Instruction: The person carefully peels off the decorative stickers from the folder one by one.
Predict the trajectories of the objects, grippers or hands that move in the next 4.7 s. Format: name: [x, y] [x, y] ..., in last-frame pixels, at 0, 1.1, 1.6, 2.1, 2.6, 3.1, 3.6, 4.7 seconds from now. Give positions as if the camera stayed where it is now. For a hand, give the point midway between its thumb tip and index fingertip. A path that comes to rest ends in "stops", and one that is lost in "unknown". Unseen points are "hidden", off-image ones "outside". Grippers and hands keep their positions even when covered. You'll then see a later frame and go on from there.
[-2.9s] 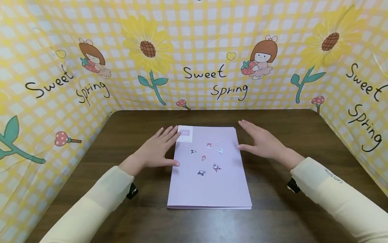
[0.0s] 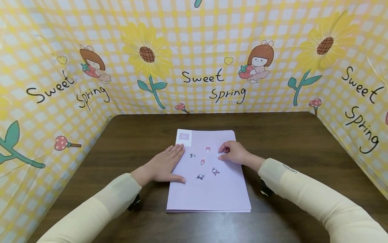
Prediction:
right hand: [213, 155] [213, 155] [213, 155] [212, 154] [213, 154] [214, 154] [214, 152] [220, 149]

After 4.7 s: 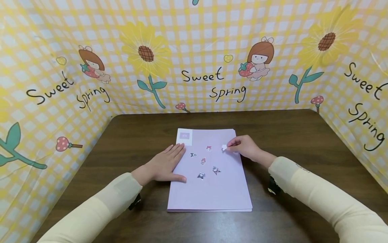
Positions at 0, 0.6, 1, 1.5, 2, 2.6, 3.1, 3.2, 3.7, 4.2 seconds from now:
pale blue and white sticker: [224, 147] [233, 140] [242, 134] [252, 130] [251, 130] stops
right hand: [220, 148] [229, 141] [237, 135] [246, 131] [246, 130] [245, 132] [244, 132] [244, 132] [243, 132] [241, 132]

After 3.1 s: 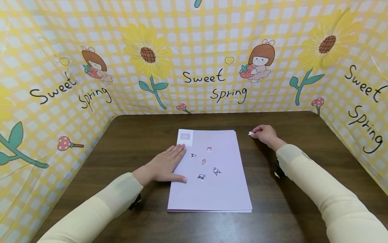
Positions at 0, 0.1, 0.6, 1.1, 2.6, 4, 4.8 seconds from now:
right hand: [245, 134] [245, 134] [244, 133] [242, 133] [206, 145] [202, 149] [203, 150]

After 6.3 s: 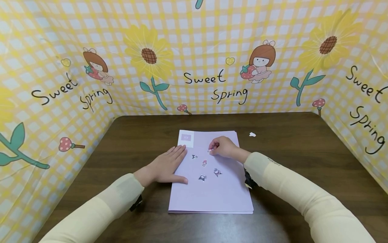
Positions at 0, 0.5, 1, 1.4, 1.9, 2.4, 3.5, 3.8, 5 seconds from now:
pink and white cartoon sticker: [210, 151] [210, 150] [211, 150] [211, 150] [209, 149] [212, 146] [228, 140] [234, 138] [261, 132]
right hand: [204, 151] [203, 150] [203, 150] [204, 149] [204, 148] [206, 146] [223, 140] [229, 138] [254, 133]

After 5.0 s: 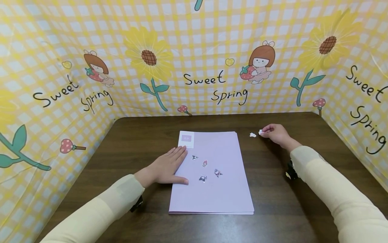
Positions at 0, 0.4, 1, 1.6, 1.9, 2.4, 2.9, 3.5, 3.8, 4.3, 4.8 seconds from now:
right hand: [254, 133] [254, 134] [254, 135] [254, 135] [255, 134] [246, 135] [230, 144] [216, 161] [212, 167] [210, 171] [210, 172]

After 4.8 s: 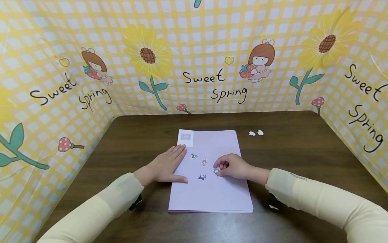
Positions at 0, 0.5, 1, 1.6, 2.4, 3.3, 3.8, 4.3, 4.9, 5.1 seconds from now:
purple and black cartoon sticker: [216, 171] [216, 171] [217, 171] [216, 171] [216, 171] [218, 165] [223, 158] [231, 151] [250, 137] [258, 134]
right hand: [209, 170] [209, 171] [209, 171] [209, 170] [210, 170] [214, 163] [218, 158] [227, 152] [245, 138] [252, 134]

